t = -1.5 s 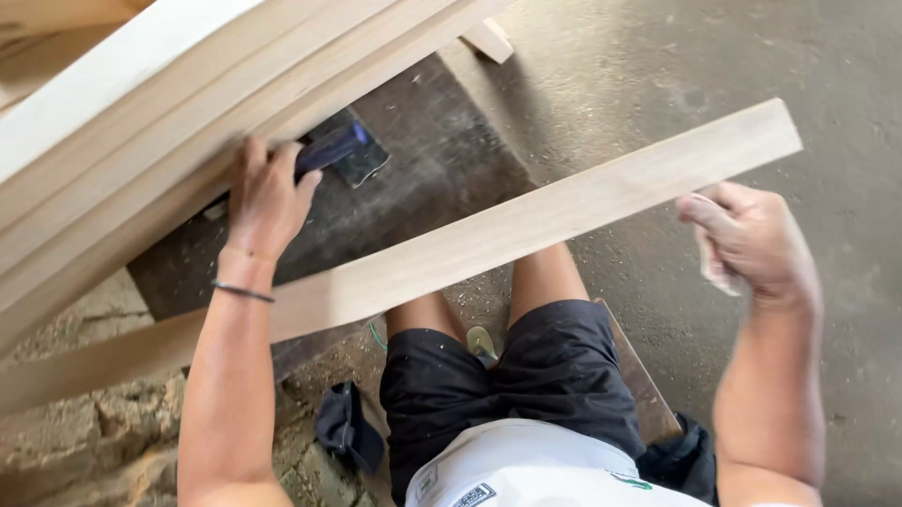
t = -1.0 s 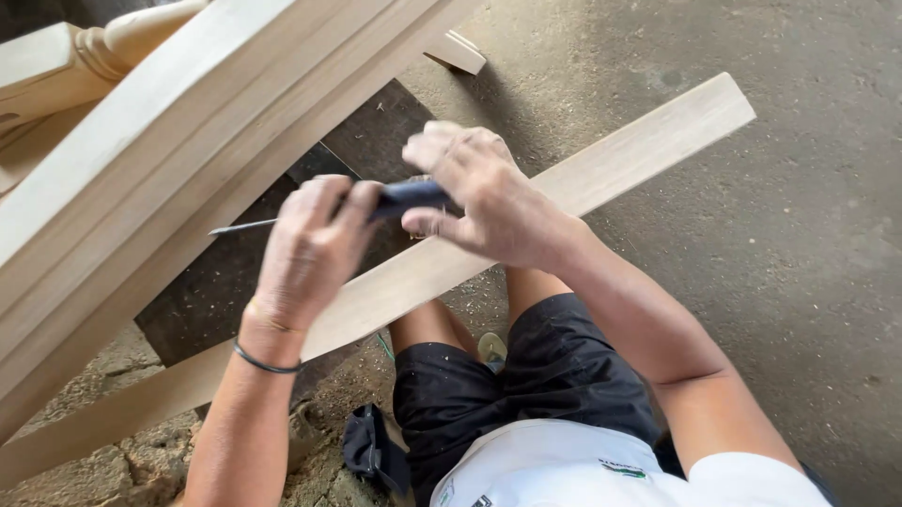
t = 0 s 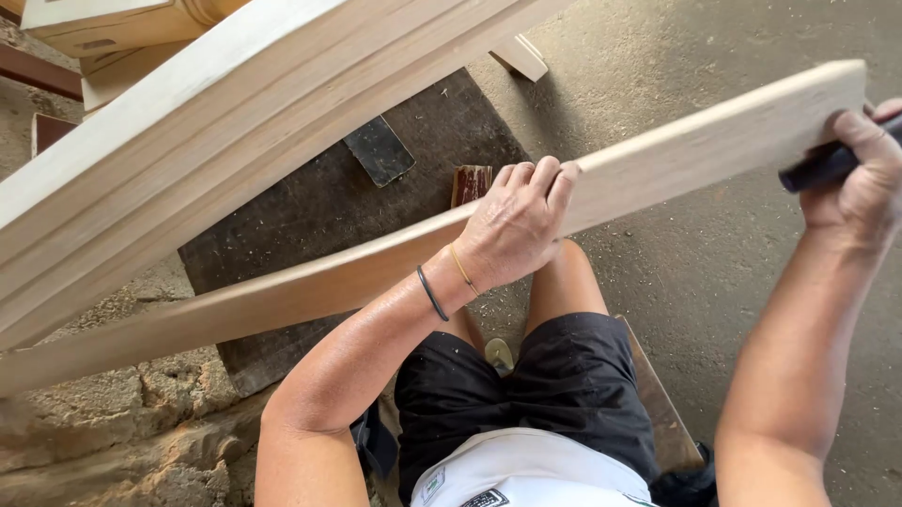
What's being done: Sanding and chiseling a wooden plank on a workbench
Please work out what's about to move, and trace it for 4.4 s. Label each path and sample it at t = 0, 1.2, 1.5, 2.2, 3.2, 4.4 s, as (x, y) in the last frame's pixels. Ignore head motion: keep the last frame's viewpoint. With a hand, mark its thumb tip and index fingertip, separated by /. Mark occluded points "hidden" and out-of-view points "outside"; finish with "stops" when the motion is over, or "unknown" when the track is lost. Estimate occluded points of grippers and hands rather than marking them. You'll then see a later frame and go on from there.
long pale wooden plank: (416, 253) (494, 217) (500, 213) (533, 213) (561, 204) (561, 197)
chisel with dark blue handle: (867, 145) outside outside (771, 236) (736, 212) (719, 220)
left hand: (552, 225)/(570, 171) (595, 231)/(581, 176) (603, 229)/(585, 184) (845, 163)/(860, 97) (845, 162)/(899, 79) (807, 171)/(869, 83)
right hand: (846, 123)/(879, 120) (872, 132)/(882, 137) (850, 133)/(884, 133) (772, 246)/(752, 216) (731, 213)/(736, 190) (722, 215)/(711, 201)

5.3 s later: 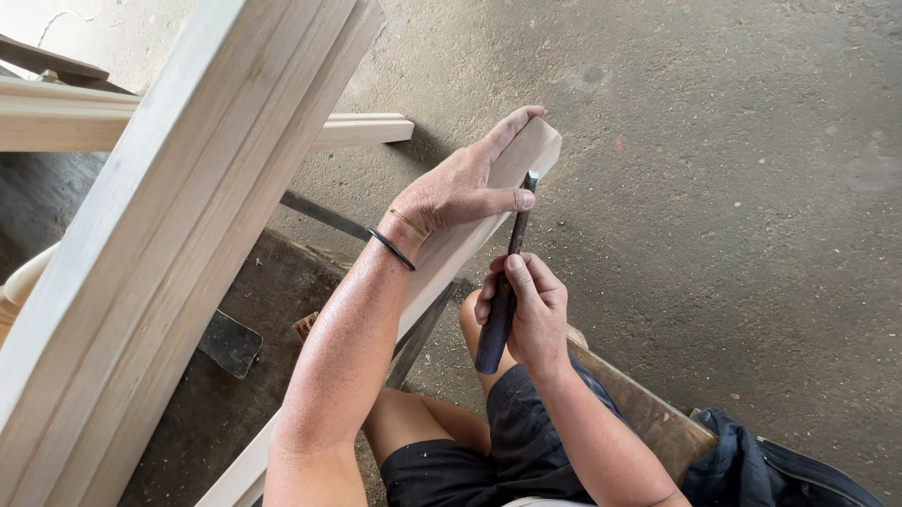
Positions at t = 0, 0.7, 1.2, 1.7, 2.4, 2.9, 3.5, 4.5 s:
long pale wooden plank: (381, 310) (379, 312) (381, 310) (382, 310) (383, 311) (380, 313) (377, 314) (361, 330)
chisel with dark blue handle: (510, 272) (514, 264) (512, 269) (513, 269) (524, 253) (541, 256) (514, 265) (570, 239)
left hand: (539, 204)/(541, 102) (544, 192)/(539, 104) (542, 196)/(539, 105) (545, 194)/(540, 104) (550, 178)/(543, 112) (537, 134)/(542, 114) (545, 194)/(539, 106) (541, 164)/(537, 109)
right hand: (512, 258)/(495, 267) (513, 249)/(497, 258) (513, 253)/(496, 262) (514, 252)/(496, 262) (524, 236)/(507, 245) (544, 238)/(553, 202) (517, 244)/(535, 201) (583, 214)/(606, 175)

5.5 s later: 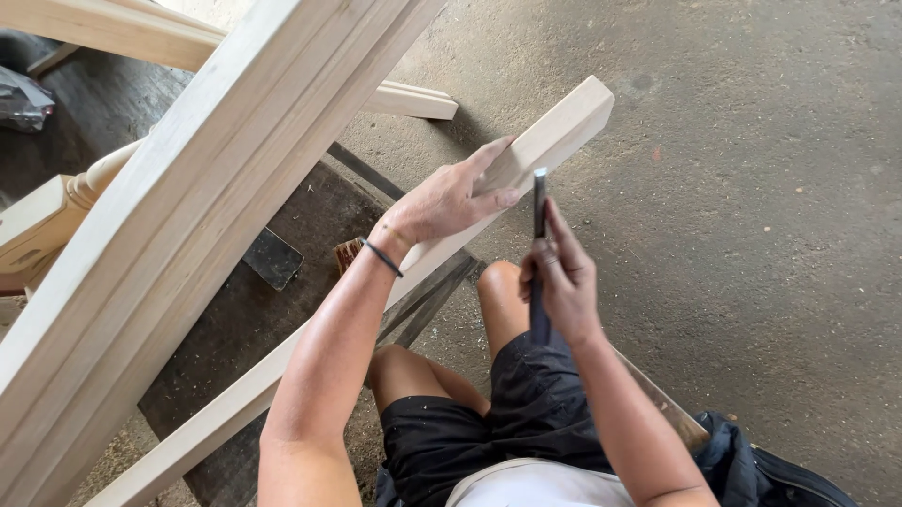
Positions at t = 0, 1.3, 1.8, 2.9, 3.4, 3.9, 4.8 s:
chisel with dark blue handle: (540, 256) (498, 254) (497, 253) (505, 250) (511, 249) (523, 233) (509, 245)
left hand: (515, 198)/(510, 139) (531, 184)/(530, 130) (531, 182)/(530, 131) (540, 174)/(522, 148) stops
right hand: (538, 244)/(547, 203) (504, 237)/(526, 203) (502, 234)/(528, 200) (514, 226)/(538, 193) (521, 222)/(543, 188) (536, 204)/(560, 172) (519, 219)/(543, 187)

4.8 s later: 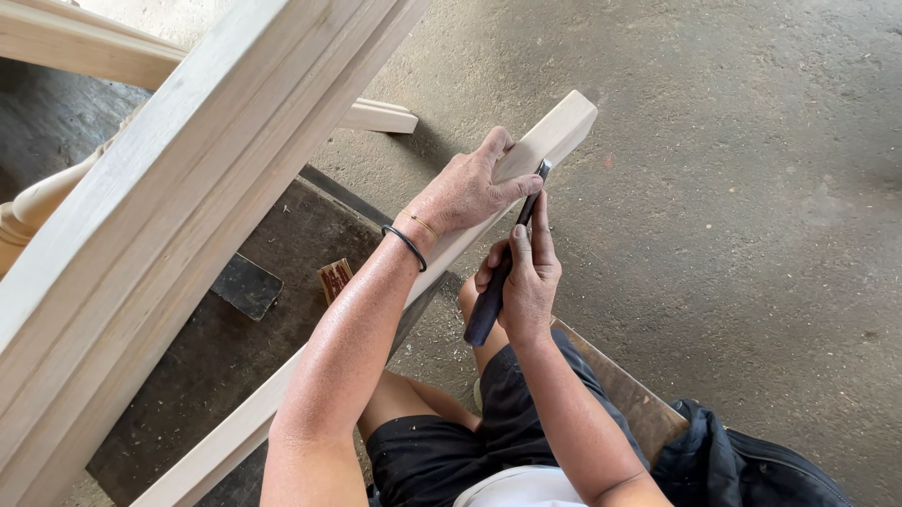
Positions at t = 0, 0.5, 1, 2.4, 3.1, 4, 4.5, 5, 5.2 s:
long pale wooden plank: (366, 307) (365, 309) (343, 327) (350, 322) (301, 384) (325, 355) stops
chisel with dark blue handle: (510, 253) (562, 221) (597, 245) (514, 264) (569, 281) (545, 268) (579, 196) stops
left hand: (541, 182)/(512, 160) (532, 187)/(515, 158) (494, 219)/(488, 170) (530, 193)/(513, 166) (415, 291)/(408, 251) (493, 259)/(495, 250) (537, 207)/(538, 201) (520, 216)/(525, 210) (527, 212)/(528, 205)
right hand: (519, 228)/(540, 195) (577, 193)/(601, 166) (608, 224)/(631, 189) (518, 242)/(535, 207) (571, 262)/(591, 227) (539, 257)/(528, 260) (557, 203)/(562, 206) (543, 205)/(546, 204) (546, 200)/(554, 202)

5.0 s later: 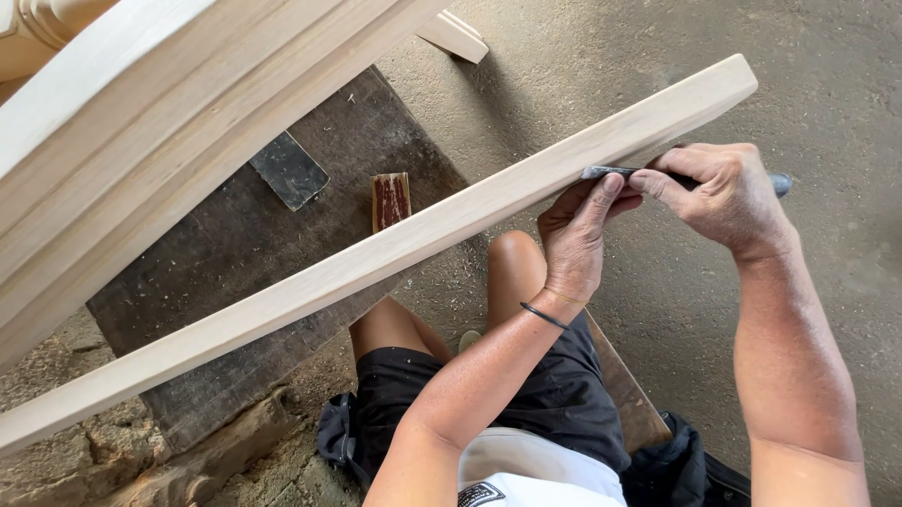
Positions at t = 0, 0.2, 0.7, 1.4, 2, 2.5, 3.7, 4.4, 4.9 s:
chisel with dark blue handle: (684, 179) (692, 175) (676, 177) (679, 175) (632, 189) (634, 188) (647, 189) (643, 189) (591, 209)
left hand: (614, 181)/(621, 176) (623, 178)/(627, 172) (601, 185)/(605, 179) (602, 184)/(606, 177) (550, 206)/(554, 203) (553, 205)/(558, 200) (550, 204)/(562, 201) (545, 206)/(559, 203) (497, 234)/(506, 232)
right hand: (640, 177)/(643, 177) (645, 172)/(653, 177) (628, 179)/(645, 187) (627, 177)/(646, 183) (576, 197)/(584, 197) (578, 196)/(595, 201) (580, 197)/(592, 206) (575, 197)/(578, 200) (521, 226)/(549, 235)

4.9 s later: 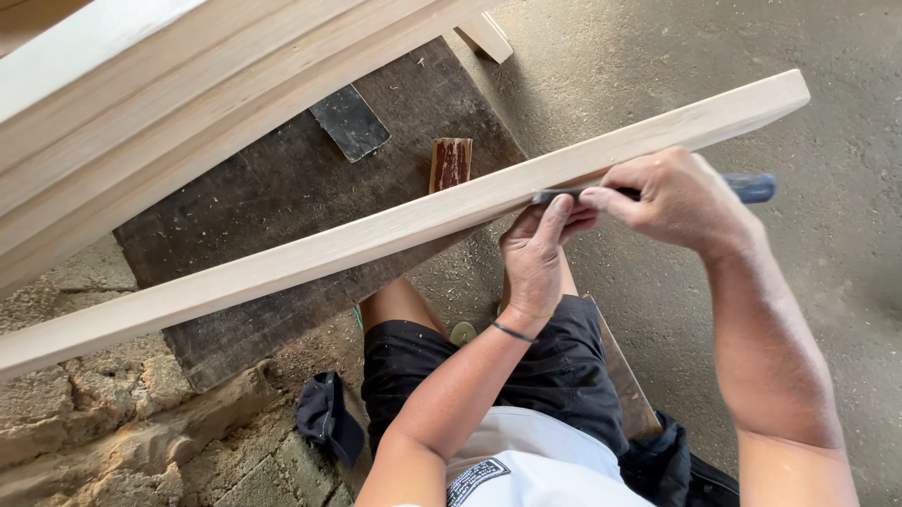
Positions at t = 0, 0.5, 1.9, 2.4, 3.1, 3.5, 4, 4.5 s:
long pale wooden plank: (411, 224) (411, 224) (342, 251) (359, 240) (380, 239) (383, 232) stops
chisel with dark blue handle: (654, 192) (719, 215) (268, 184) stops
reddish-brown sanding block: (451, 163) (451, 163) (435, 124) (731, 84) (760, 76) hidden hidden hidden
left hand: (566, 203)/(576, 203) (604, 260)/(616, 187) (402, 272)/(375, 208) (470, 241)/(420, 216) (466, 240)/(426, 218) stops
right hand: (591, 198)/(613, 210) (737, 179)/(707, 184) (437, 139)/(448, 131) (710, 50)/(733, 96) (787, 62)/(801, 71) (878, 7)/(824, 64) (803, 28)/(778, 88) (753, 61)/(706, 96)

